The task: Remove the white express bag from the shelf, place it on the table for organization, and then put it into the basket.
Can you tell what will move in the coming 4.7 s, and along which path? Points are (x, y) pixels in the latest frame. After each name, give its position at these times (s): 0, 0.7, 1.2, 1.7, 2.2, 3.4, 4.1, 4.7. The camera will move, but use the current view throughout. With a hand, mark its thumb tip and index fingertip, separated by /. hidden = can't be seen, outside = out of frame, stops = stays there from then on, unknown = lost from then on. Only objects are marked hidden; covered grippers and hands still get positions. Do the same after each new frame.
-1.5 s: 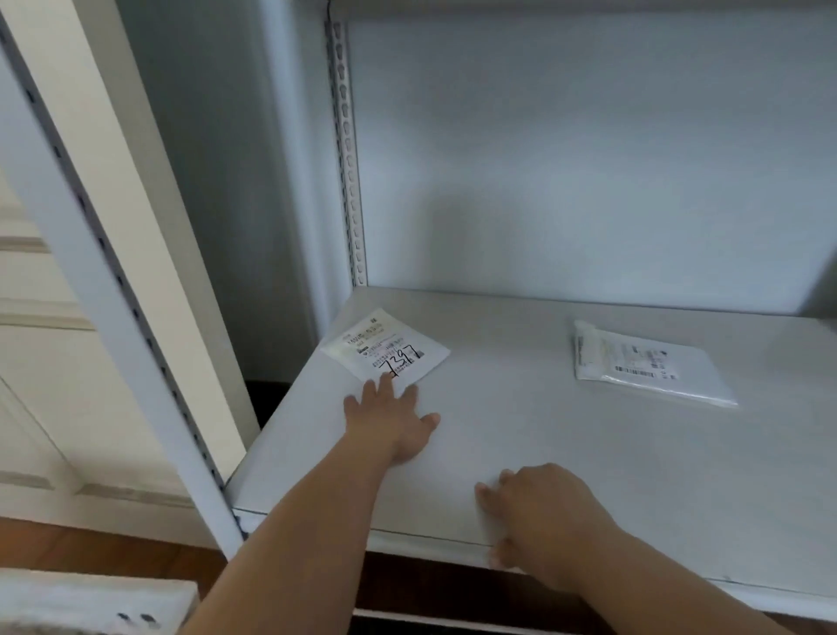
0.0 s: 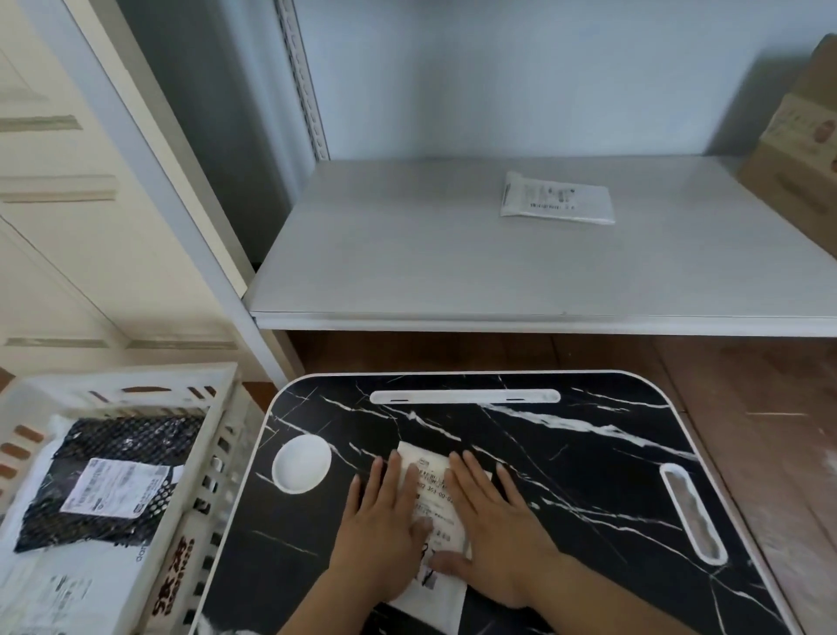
white express bag with handwritten number: (434, 537) (436, 528) hidden hidden hidden (405, 514) (405, 514) (403, 529)
white express bag with barcode label: (558, 200) (558, 200) (558, 200) (558, 200) (544, 220) (520, 509) (514, 492) (480, 530)
left hand: (429, 504)/(413, 447) (426, 494)/(404, 448) (479, 286)/(471, 246) (498, 267)/(490, 256) (492, 265)/(475, 269) (506, 501)/(492, 453) (511, 505)/(499, 468) (401, 521)/(390, 508)
right hand: (425, 540)/(450, 476) (431, 572)/(428, 453) (556, 258)/(561, 246) (536, 231)/(539, 222) (539, 253)/(544, 255) (539, 484)/(542, 460) (524, 492)/(518, 467) (506, 510)/(538, 484)

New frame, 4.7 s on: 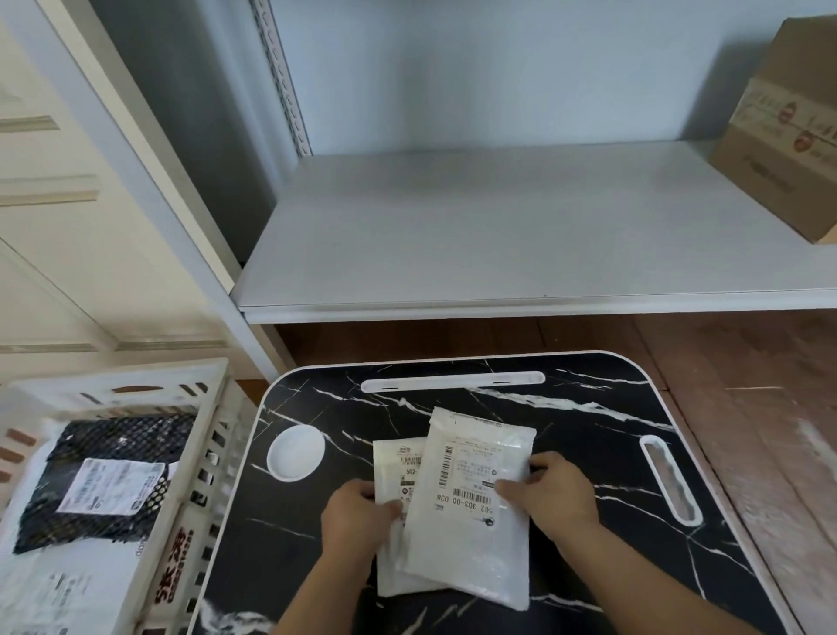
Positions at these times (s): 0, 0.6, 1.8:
white express bag with handwritten number: (398, 511) (404, 564) hidden
white express bag with barcode label: (471, 507) (443, 513) outside
left hand: (394, 502)/(384, 490) (427, 517)/(411, 495) outside
right hand: (495, 485)/(525, 461) (444, 507)/(471, 447) (60, 595)/(51, 578)

